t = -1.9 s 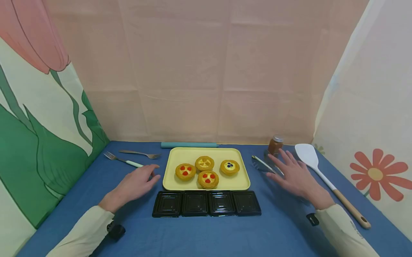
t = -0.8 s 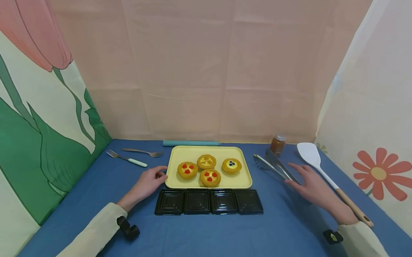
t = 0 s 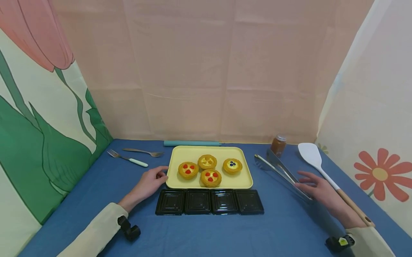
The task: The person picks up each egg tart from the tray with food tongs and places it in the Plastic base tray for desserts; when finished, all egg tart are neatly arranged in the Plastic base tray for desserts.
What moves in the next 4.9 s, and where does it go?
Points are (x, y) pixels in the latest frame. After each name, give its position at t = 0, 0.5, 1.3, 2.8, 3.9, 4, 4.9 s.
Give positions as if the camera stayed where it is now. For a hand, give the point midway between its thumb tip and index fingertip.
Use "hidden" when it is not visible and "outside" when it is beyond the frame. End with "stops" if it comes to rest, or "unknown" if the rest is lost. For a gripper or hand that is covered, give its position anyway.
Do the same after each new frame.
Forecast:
metal food tongs: (280, 169) (280, 169) (279, 169) (263, 171) (256, 170) (256, 170) (264, 174)
right hand: (293, 179) (287, 177) (285, 175) (271, 176) (263, 175) (263, 175) (273, 178)

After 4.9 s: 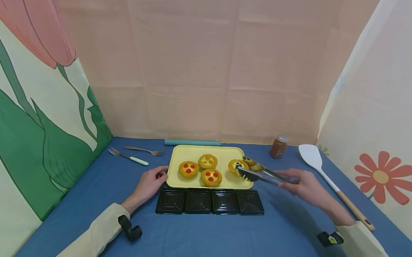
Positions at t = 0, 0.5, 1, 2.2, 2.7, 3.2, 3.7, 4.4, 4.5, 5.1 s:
metal food tongs: (265, 175) (272, 186) (279, 198) (283, 204) (282, 198) (273, 187) (256, 182) (243, 181) (241, 181) (237, 180)
egg tart with blueberries: (238, 167) (244, 178) (249, 191) (250, 197) stops
right hand: (273, 179) (283, 191) (292, 203) (296, 209) (295, 202) (282, 192) (264, 185) (250, 184) (248, 184) (245, 184)

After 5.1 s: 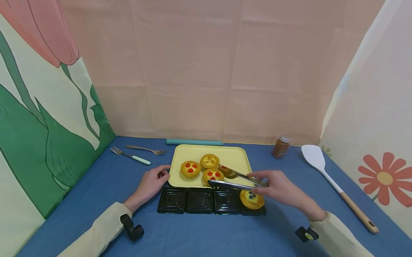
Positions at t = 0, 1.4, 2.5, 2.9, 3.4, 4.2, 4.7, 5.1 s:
metal food tongs: (239, 180) (241, 179) (252, 190) (255, 195) (255, 197) (256, 196) (257, 189) (255, 180)
egg tart with red fruit: (213, 178) (216, 176) (223, 184) (225, 189) (225, 192) (227, 197) stops
right hand: (247, 184) (250, 185) (262, 196) (265, 200) (264, 202) (266, 201) (267, 194) (264, 187)

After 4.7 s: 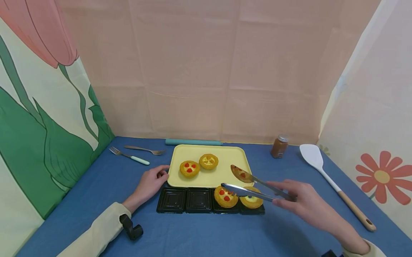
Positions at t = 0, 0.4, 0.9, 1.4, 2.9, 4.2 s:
metal food tongs: (256, 188) (253, 179) (243, 171) (237, 169) (229, 167) (236, 167)
right hand: (266, 193) (263, 186) (251, 178) (245, 175) (236, 172) (244, 174)

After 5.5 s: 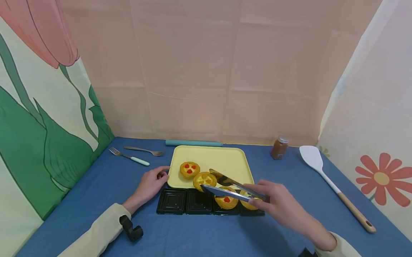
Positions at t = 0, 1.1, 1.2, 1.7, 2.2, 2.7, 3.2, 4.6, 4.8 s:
metal food tongs: (233, 189) (227, 199) (227, 199) (228, 195) (230, 185) (225, 178) (219, 175) (212, 173) (212, 173)
egg tart with yellow fruit: (205, 181) (197, 195) stops
right hand: (243, 195) (235, 203) (236, 203) (237, 200) (238, 192) (234, 184) (226, 179) (218, 177) (218, 177)

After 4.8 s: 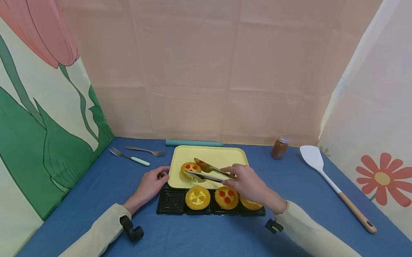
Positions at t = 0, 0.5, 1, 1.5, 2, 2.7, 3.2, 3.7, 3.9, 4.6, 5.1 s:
metal food tongs: (212, 173) (213, 172) (211, 176) (207, 182) (201, 192) (200, 196) (205, 189) (234, 179) (250, 177) (279, 174) (283, 175)
egg tart with red fruit: (191, 170) (190, 169) (187, 172) (180, 178) (172, 189) (172, 195) stops
right hand: (219, 177) (220, 178) (219, 182) (215, 187) (210, 196) (210, 199) (215, 195) (242, 187) (257, 184) (286, 183) (288, 182)

